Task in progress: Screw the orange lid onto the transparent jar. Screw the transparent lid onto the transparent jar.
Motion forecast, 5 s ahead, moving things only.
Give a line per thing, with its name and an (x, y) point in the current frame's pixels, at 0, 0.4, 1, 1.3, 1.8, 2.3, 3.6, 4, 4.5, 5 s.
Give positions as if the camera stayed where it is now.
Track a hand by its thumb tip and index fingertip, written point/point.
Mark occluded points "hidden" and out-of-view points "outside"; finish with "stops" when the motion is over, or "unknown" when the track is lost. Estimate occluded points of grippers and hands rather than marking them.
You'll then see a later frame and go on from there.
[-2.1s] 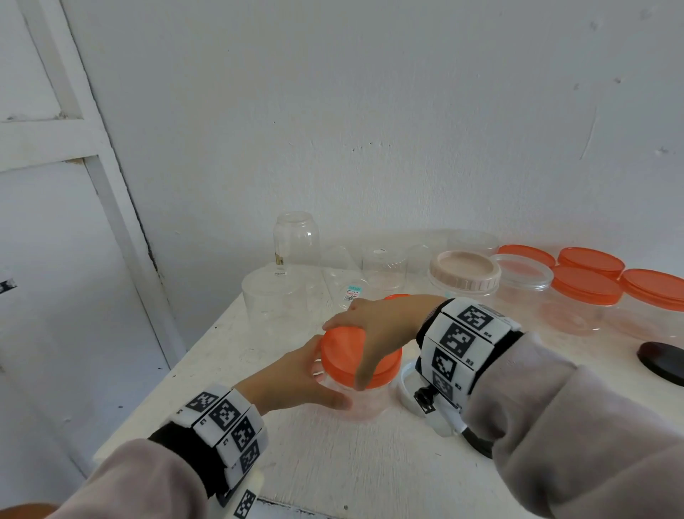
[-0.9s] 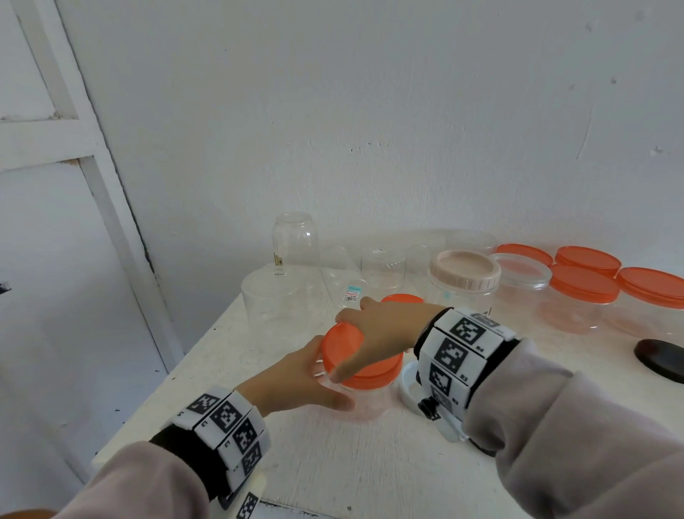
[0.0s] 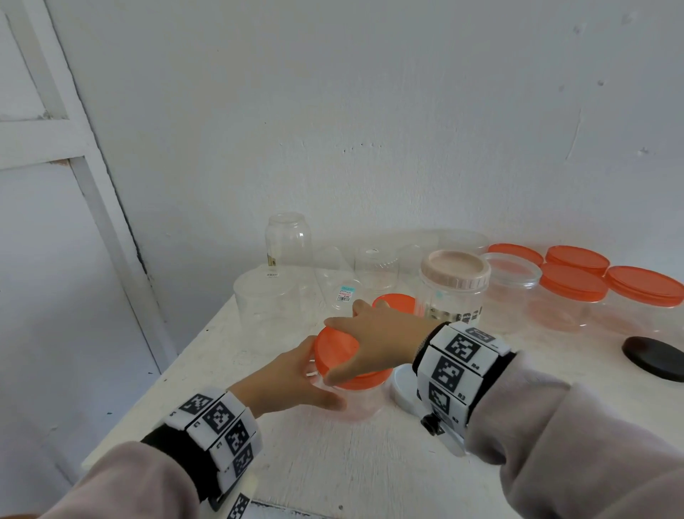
orange screw lid: (352, 357) (353, 357) (473, 366) (616, 344) (630, 332) (641, 329) stops
short wide transparent jar: (353, 398) (353, 399) (448, 403) (581, 376) (616, 367) (630, 365) (630, 365) (630, 365) (630, 365) hidden
transparent round lid: hidden hidden hidden hidden (516, 384) (516, 384) (516, 384) (515, 390) (522, 398) (468, 343)
wide transparent jar: (267, 308) (267, 308) (267, 308) (285, 289) (288, 293) (300, 283) (334, 292) (336, 301) (355, 329) (361, 349)
black screw lid: (476, 438) (476, 438) (476, 438) (476, 438) (476, 438) (476, 438) (589, 403) (582, 421) (582, 421) hidden
left hand: (347, 405)/(335, 336) (347, 406)/(338, 335) (302, 280)/(310, 255) (302, 292)/(269, 259) (297, 304)/(261, 263) (306, 286)/(276, 239) (322, 304)/(317, 293) (343, 318)/(327, 311) (362, 364)/(332, 332) (355, 407)/(336, 332)
right hand: (321, 381)/(321, 324) (317, 375)/(325, 320) (435, 373)/(421, 314) (576, 342)/(562, 302) (586, 331)/(617, 304) (508, 375)/(515, 331) (562, 410)/(564, 365) (488, 402)/(508, 354) (490, 430)/(498, 371) (441, 377)/(430, 302)

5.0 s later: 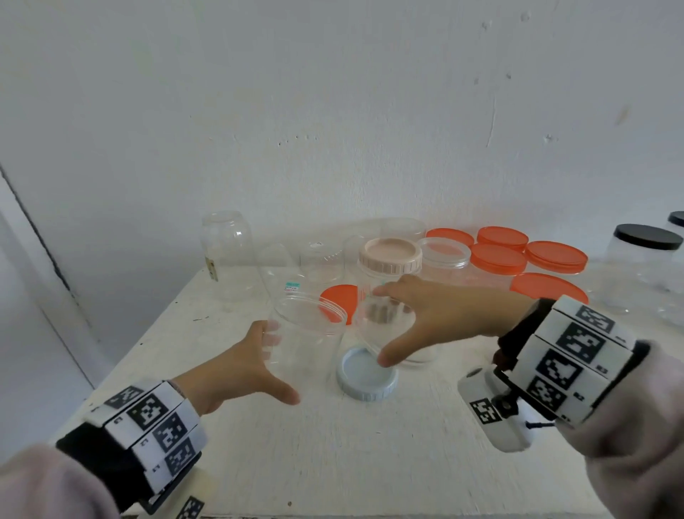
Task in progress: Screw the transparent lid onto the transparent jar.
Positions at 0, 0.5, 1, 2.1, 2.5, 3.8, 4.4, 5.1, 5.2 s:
transparent round lid: (393, 324) (319, 295) (294, 318) (293, 325) (292, 324) (293, 326) (292, 327) (285, 326) (282, 329)
wide transparent jar: (305, 342) (298, 356) (288, 361) (283, 366) (285, 366) (285, 366) (288, 365) (292, 353) (296, 350)
left hand: (300, 402)/(280, 329) (312, 393)/(296, 317) (310, 378)/(294, 303) (308, 375)/(296, 304) (309, 374)/(290, 303) (309, 375)/(293, 309) (309, 374)/(291, 306) (293, 381)/(297, 308) (267, 371)/(287, 313)
right hand: (375, 360)/(366, 289) (302, 344)/(294, 274) (294, 356)/(267, 292) (269, 352)/(262, 304) (275, 357)/(258, 301) (270, 354)/(269, 302) (274, 359)/(265, 310) (263, 356)/(272, 301) (263, 357)/(273, 301)

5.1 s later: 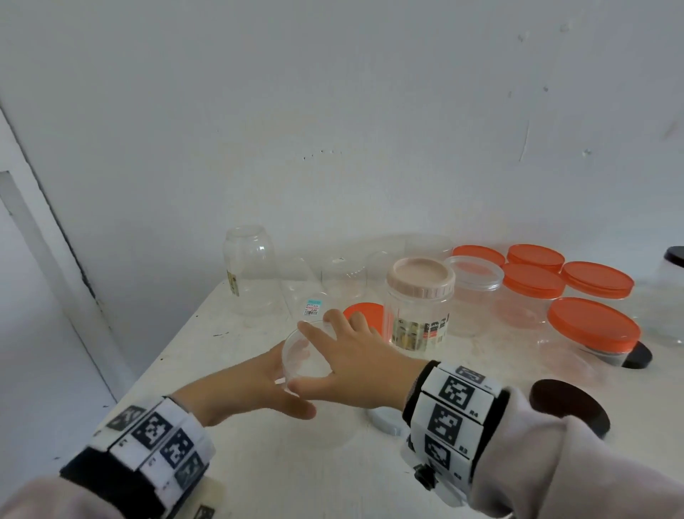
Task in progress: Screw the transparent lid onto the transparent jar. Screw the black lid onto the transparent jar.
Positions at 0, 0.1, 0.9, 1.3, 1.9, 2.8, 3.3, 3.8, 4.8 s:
transparent round lid: (313, 355) (310, 358) (507, 322) (526, 309) (508, 310) (511, 314) (511, 314) hidden hidden
wide transparent jar: (324, 391) (327, 387) (500, 334) (529, 337) (520, 348) (517, 356) (517, 356) hidden hidden
black screw lid: (570, 406) (570, 406) (570, 406) (570, 406) (570, 406) (563, 431) (473, 397) (378, 333) (342, 340)
tall transparent jar with barcode sticker: (303, 289) (303, 289) (303, 289) (307, 289) (303, 310) (298, 325) (343, 364) (339, 377) (344, 389)
left hand: (318, 412)/(322, 330) (291, 399)/(311, 335) (319, 286)/(289, 295) (321, 292)/(302, 306) (297, 306)/(291, 321) (310, 394)/(294, 335) (339, 438)/(330, 357) (353, 397)/(330, 318) (364, 381)/(338, 312)
right hand: (287, 384)/(296, 323) (288, 385)/(298, 323) (481, 371)/(471, 290) (490, 333)/(509, 280) (475, 329)/(522, 273) (528, 445)/(512, 385) (426, 395)/(415, 335) (353, 348)/(336, 276) (349, 359)/(300, 314)

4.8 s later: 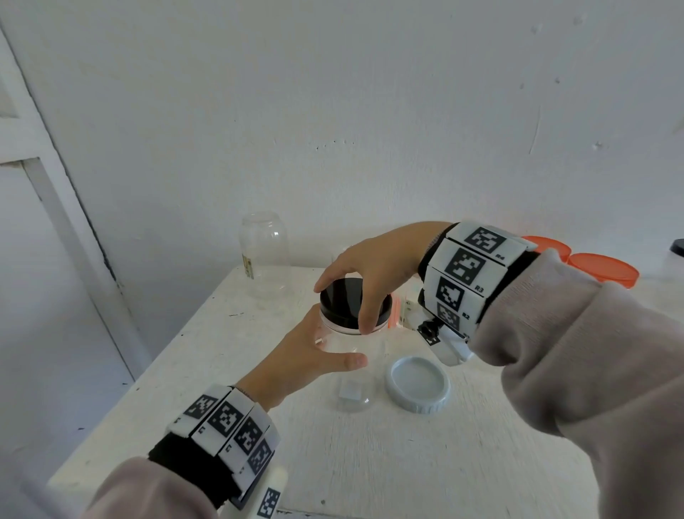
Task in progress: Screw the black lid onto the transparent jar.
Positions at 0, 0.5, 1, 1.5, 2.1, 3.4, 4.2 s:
right hand: (359, 332)/(314, 292) (323, 325)/(338, 289) (336, 333)/(322, 292) (351, 338)/(317, 290) (346, 340)/(316, 291) (343, 339)/(324, 289) (319, 334)/(351, 298)

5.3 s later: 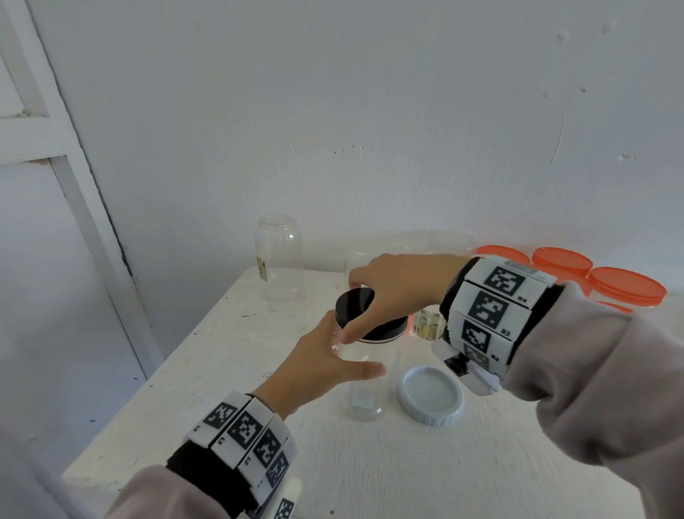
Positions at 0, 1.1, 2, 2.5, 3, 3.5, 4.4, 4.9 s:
right hand: (338, 342)/(355, 304) (341, 339)/(365, 301) (352, 334)/(340, 298) (350, 336)/(340, 299) (354, 339)/(337, 294) (354, 337)/(337, 294) (353, 340)/(336, 296) (348, 339)/(337, 292)

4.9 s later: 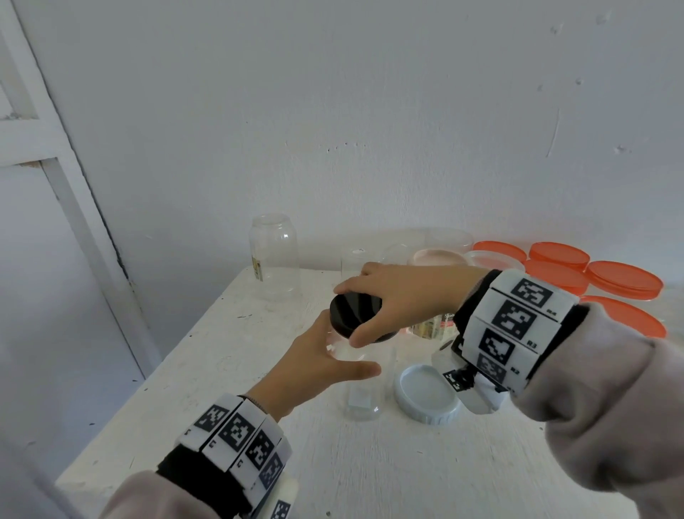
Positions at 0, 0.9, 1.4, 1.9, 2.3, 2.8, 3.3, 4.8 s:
black screw lid: (363, 316) (362, 316) (362, 317) (364, 316) (363, 317) (317, 240) (370, 255) (608, 321)
tall transparent jar with barcode sticker: (362, 368) (363, 369) (363, 369) (364, 370) (363, 370) (327, 289) (374, 304) (558, 381)
left hand: (382, 364)/(356, 302) (382, 365)/(358, 305) (384, 365)/(357, 301) (383, 365)/(353, 301) (377, 374)/(360, 302) (334, 279)/(323, 249) (378, 298)/(373, 265) (354, 346)/(343, 307)
right hand: (342, 339)/(331, 292) (341, 340)/(332, 300) (339, 337)/(337, 300) (350, 331)/(340, 292) (401, 279)/(409, 241) (416, 285)/(427, 241) (415, 283)/(427, 254) (598, 346)/(579, 279)

